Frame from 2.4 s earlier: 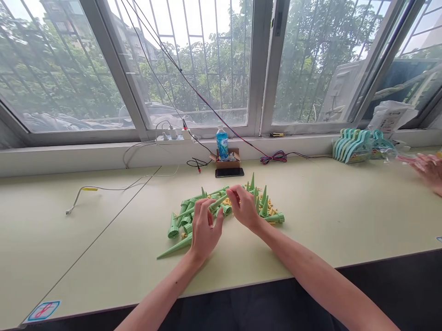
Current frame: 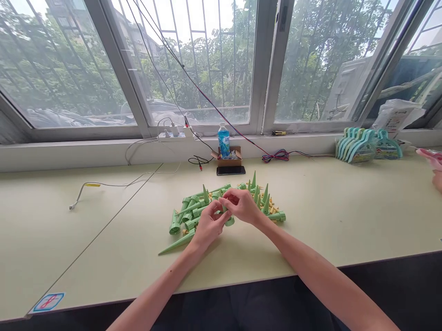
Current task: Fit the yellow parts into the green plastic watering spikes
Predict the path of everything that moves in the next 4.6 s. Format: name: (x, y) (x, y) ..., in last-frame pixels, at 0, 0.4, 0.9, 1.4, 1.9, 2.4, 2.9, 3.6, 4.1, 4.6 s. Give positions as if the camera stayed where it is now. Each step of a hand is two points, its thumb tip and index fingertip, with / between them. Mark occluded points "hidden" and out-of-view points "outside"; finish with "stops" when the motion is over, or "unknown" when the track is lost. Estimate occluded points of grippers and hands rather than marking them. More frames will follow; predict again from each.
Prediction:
small yellow valve part: hidden hidden hidden hidden hidden (231, 197) (231, 197) (228, 201) (226, 203) (223, 202)
left hand: (233, 209)/(228, 211) (232, 208)/(227, 215) (232, 210)/(227, 214) (232, 211)/(227, 215) (231, 212)/(228, 216) (229, 214)/(227, 216) (227, 214)/(226, 216) (226, 213)/(226, 212) (224, 211)/(224, 214) (218, 208)/(220, 210)
right hand: (220, 199)/(224, 205) (228, 192)/(229, 200) (235, 202)/(230, 207) (234, 202)/(234, 208) (234, 200)/(232, 206) (232, 197)/(231, 201) (230, 196)/(232, 201) (229, 200)/(230, 203) (228, 202)/(229, 205) (225, 200)/(224, 204)

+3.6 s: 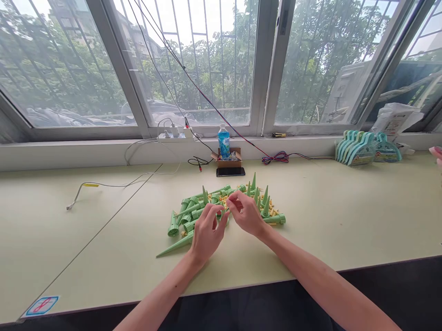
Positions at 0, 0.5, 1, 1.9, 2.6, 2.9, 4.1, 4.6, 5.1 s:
green plastic watering spike: (223, 214) (225, 216) (224, 216) (225, 229) (221, 217) (221, 216) (223, 215) (225, 217) (224, 213)
small yellow valve part: (228, 202) (225, 204) (223, 203) (224, 205) (233, 195) (233, 194) (234, 193) (232, 198) (236, 220)
left hand: (226, 214)/(225, 213) (223, 212)/(224, 216) (218, 209)/(219, 212) (227, 212)/(223, 212) (222, 209)/(218, 208) (224, 210)/(221, 207) (229, 216)/(226, 216) (229, 219)/(227, 224) (228, 212)/(222, 218)
right hand: (229, 201)/(229, 205) (228, 203)/(229, 206) (225, 202)/(224, 206) (225, 201)/(226, 209) (233, 193)/(234, 203) (234, 192)/(235, 202) (234, 191)/(235, 200) (234, 197)/(234, 202) (240, 219)/(240, 223)

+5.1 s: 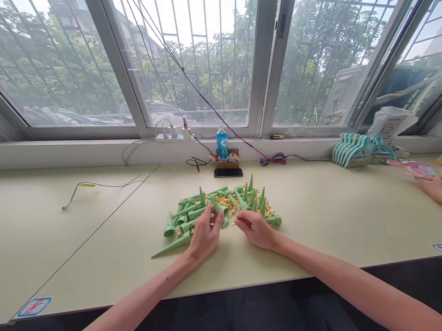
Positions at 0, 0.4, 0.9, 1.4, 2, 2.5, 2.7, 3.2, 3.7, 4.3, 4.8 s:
green plastic watering spike: (221, 214) (230, 209) (232, 208) (233, 208) (234, 208) (234, 208) (235, 208) (238, 207) (238, 213) (240, 218) (242, 208)
small yellow valve part: (233, 222) (239, 214) (239, 211) (238, 211) (239, 211) (239, 211) (240, 211) (244, 207) (242, 209) (244, 207) (249, 205)
left hand: (225, 213)/(219, 219) (232, 204)/(228, 211) (235, 209)/(230, 215) (237, 210)/(232, 215) (239, 210)/(232, 215) (238, 211)/(231, 216) (238, 213)/(232, 217) (232, 205)/(236, 206) (238, 205)/(238, 213) (243, 215)/(242, 207) (230, 199)/(236, 223)
right hand: (237, 220)/(238, 225) (242, 215)/(244, 220) (242, 213)/(242, 217) (243, 213)/(243, 219) (243, 212)/(243, 219) (242, 212)/(243, 219) (241, 212)/(243, 219) (246, 207)/(246, 214) (246, 208)/(245, 215) (245, 208)/(246, 215) (251, 205)/(250, 211)

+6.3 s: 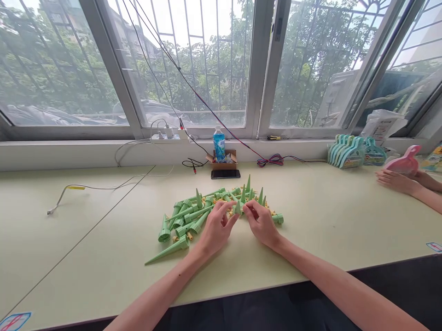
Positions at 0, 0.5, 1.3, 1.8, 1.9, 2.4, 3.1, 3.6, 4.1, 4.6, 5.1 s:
green plastic watering spike: (238, 208) (238, 215) (238, 220) (240, 209) (238, 210) (238, 215) (238, 210) (239, 218) (238, 216) (239, 216) (240, 212)
left hand: (238, 214)/(238, 209) (238, 208)/(236, 220) (240, 217)/(239, 208) (230, 203)/(233, 223) (229, 202)/(236, 226) (239, 211)/(237, 223) (239, 216)/(237, 210) (237, 209)/(235, 227) (240, 215)/(237, 213) (241, 216)/(237, 209) (238, 219)/(239, 211)

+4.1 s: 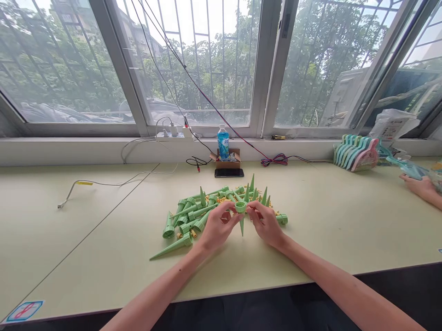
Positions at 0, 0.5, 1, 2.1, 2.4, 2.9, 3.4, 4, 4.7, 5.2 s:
left hand: (243, 213)/(240, 212) (244, 215)/(240, 208) (241, 217)/(242, 209) (244, 218)/(245, 218) (243, 212)/(240, 211) (244, 209)/(244, 225) (247, 217)/(241, 215) (238, 204)/(243, 225) (247, 215)/(248, 219) (246, 219)/(247, 212)

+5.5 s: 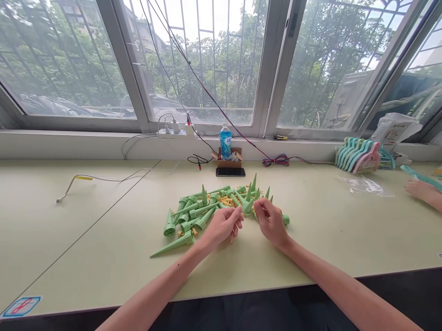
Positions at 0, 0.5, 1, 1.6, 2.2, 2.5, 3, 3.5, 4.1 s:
green plastic watering spike: (248, 206) (246, 213) (246, 216) (249, 208) (245, 214) (244, 212) (247, 208) (247, 217) (248, 215)
left hand: (244, 207)/(244, 222) (246, 209)/(247, 227) (249, 220)/(245, 213) (244, 207)/(241, 221) (249, 217)/(243, 227) (249, 224)/(243, 225) (246, 212)/(241, 214) (245, 209)/(247, 228) (247, 220)/(250, 212)

